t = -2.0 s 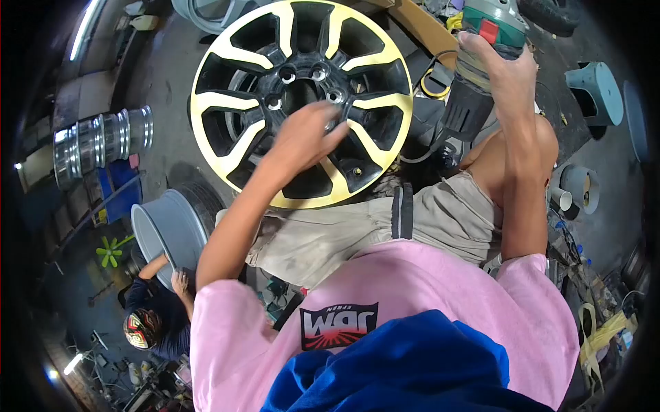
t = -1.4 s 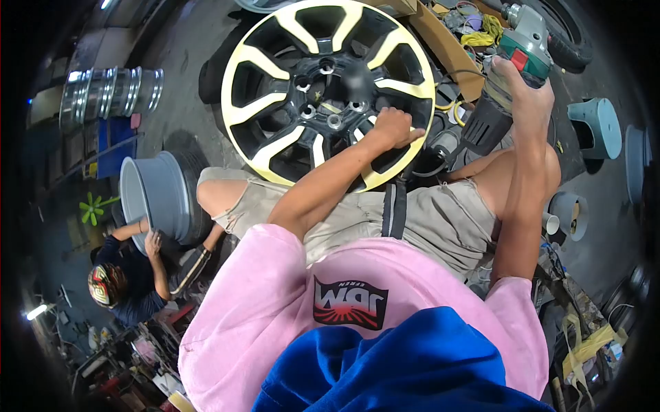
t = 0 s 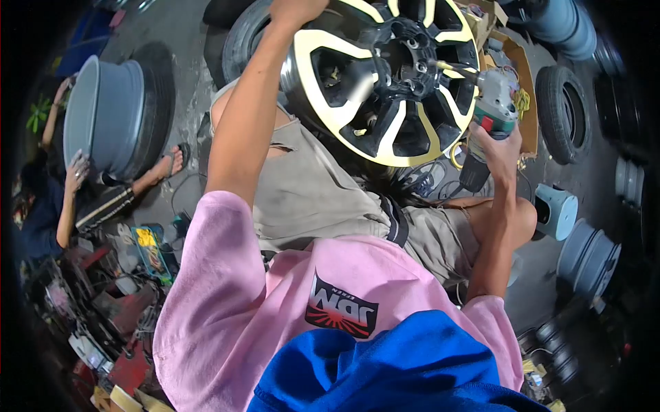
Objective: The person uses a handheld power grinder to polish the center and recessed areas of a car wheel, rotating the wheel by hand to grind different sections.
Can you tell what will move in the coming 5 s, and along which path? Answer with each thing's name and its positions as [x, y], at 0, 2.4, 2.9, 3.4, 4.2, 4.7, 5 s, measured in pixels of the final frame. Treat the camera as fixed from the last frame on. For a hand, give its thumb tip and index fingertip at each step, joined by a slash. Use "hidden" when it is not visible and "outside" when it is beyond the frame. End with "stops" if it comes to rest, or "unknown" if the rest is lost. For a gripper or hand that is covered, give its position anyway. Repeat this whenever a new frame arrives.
green and gray power grinder: [491, 124] hidden hidden [445, 99] [448, 84] stops

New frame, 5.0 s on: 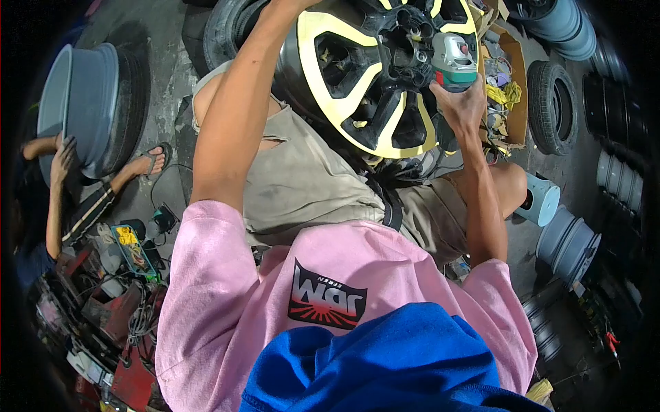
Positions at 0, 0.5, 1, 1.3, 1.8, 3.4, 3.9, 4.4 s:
green and gray power grinder: [454, 84] [455, 83] [453, 82] [445, 79] [441, 93] [442, 86] hidden hidden
right hand: [433, 83]/[464, 76] [433, 80]/[464, 72] [435, 79]/[462, 71] [430, 77]/[454, 69] [426, 98]/[445, 80] [425, 84]/[436, 70] unknown

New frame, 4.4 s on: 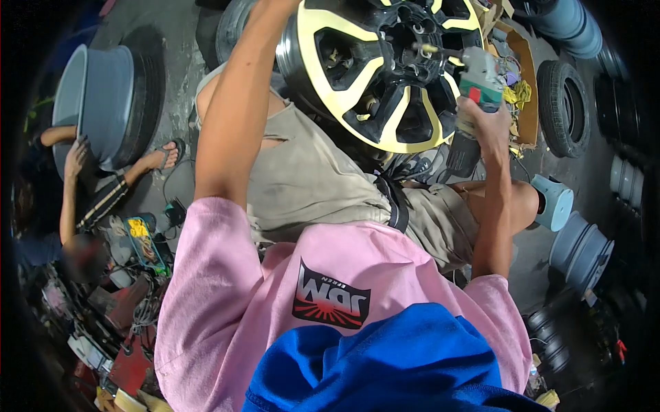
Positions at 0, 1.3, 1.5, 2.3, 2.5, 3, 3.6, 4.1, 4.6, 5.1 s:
black and yellow alloy wheel: hidden [431, 60] [439, 65] [411, 53] [404, 59] [415, 65] [380, 50] [407, 67] [412, 74] [415, 77]
green and gray power grinder: hidden [532, 147] [532, 144] [526, 164] [525, 176] [538, 146] [501, 143] [470, 136] [461, 148] [459, 154]

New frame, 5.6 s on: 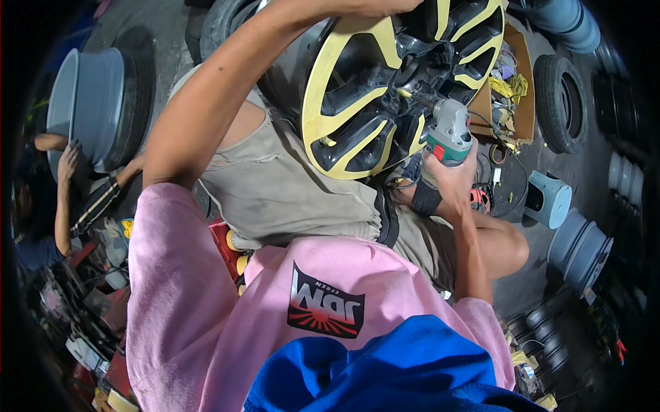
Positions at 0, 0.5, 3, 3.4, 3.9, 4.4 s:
black and yellow alloy wheel: [400, 74] [404, 77] hidden hidden [401, 75] [414, 78]

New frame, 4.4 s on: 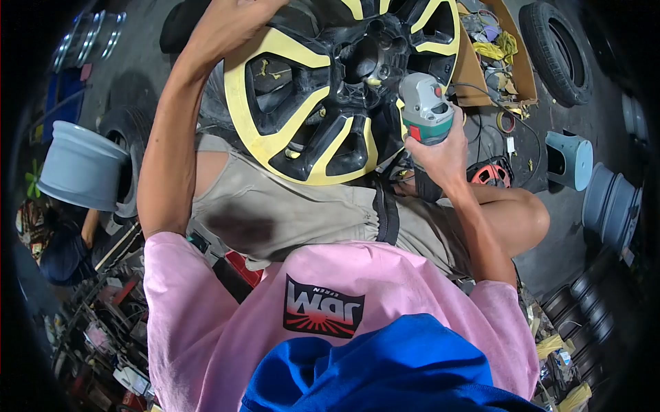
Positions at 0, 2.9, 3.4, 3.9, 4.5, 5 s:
black and yellow alloy wheel: [346, 70] hidden hidden hidden [310, 39] [318, 39]
green and gray power grinder: [428, 130] hidden hidden hidden [520, 131] [536, 157]

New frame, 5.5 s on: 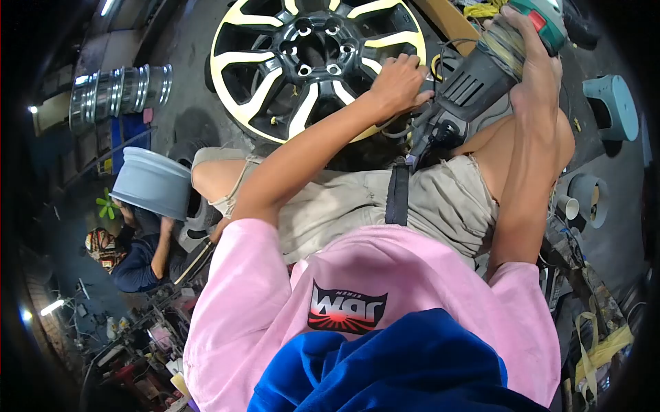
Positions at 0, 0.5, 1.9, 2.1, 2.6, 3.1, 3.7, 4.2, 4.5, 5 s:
black and yellow alloy wheel: [318, 51] [321, 54] [287, 58] [307, 62] [331, 62] [316, 69] stops
green and gray power grinder: [499, 60] [495, 43] [465, 20] [466, 26] [422, 41] [366, 52] [343, 51] [341, 53] [350, 59] [335, 57]
left hand: [430, 95]/[420, 72] [422, 102]/[395, 77] [353, 93]/[340, 69] [389, 108]/[376, 82] [406, 109]/[403, 93] [360, 55]/[367, 53] [335, 56]/[342, 47] [339, 57]/[345, 47] [344, 60]/[353, 48] [335, 60]/[338, 49]
right hand: [514, 14]/[513, 12] [496, 4]/[505, 3] outside outside [403, 25]/[412, 15] [351, 66]/[363, 31] [333, 66]/[339, 32] [334, 65]/[337, 31] [340, 70]/[345, 36] [329, 71]/[331, 34]

